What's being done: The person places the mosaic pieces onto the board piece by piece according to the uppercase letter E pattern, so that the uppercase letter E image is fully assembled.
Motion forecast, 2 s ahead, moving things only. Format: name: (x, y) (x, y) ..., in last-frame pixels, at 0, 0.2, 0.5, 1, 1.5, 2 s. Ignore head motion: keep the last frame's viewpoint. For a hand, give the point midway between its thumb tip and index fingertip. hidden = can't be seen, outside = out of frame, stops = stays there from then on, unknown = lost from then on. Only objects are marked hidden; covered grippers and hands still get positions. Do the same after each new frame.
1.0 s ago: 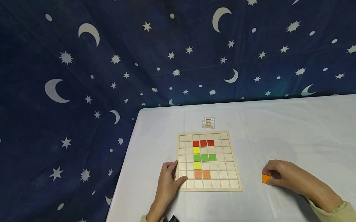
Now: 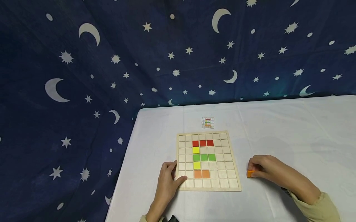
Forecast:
orange square mosaic tile: (250, 174) (242, 173) (230, 171) (217, 172) (214, 175) (214, 174)
right hand: (252, 176) (243, 175) (232, 173) (218, 172) (215, 173) (215, 173)

